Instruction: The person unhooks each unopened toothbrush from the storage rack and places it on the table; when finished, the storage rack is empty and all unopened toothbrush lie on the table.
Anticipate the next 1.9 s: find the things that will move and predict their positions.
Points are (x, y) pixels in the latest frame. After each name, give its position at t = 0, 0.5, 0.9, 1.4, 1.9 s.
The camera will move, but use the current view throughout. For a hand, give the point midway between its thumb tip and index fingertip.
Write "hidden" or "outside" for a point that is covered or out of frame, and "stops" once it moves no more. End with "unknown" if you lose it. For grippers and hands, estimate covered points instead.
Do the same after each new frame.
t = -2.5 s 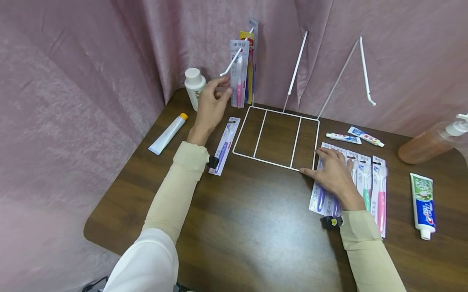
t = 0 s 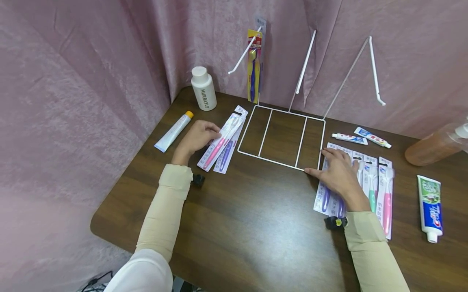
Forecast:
left hand: (218, 133) (216, 135) (217, 135) (218, 137) (226, 110)

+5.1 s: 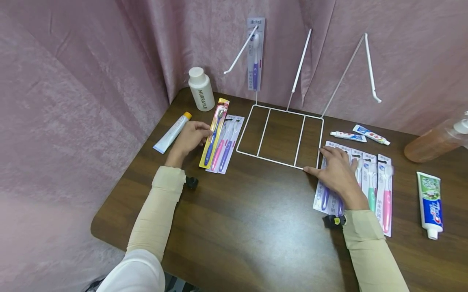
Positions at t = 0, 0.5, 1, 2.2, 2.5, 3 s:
blue toothbrush in yellow pack: (214, 134) (213, 139) (212, 141) (213, 143) (212, 146) hidden
left hand: (210, 132) (209, 135) (209, 136) (213, 130) (227, 107) (244, 77)

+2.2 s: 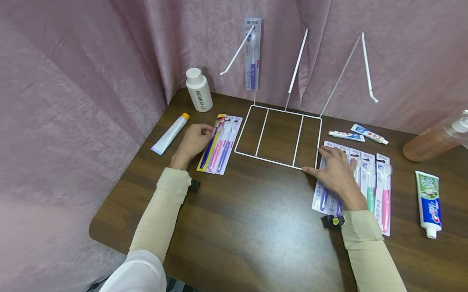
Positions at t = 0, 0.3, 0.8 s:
left hand: (211, 131) (225, 108) (241, 77)

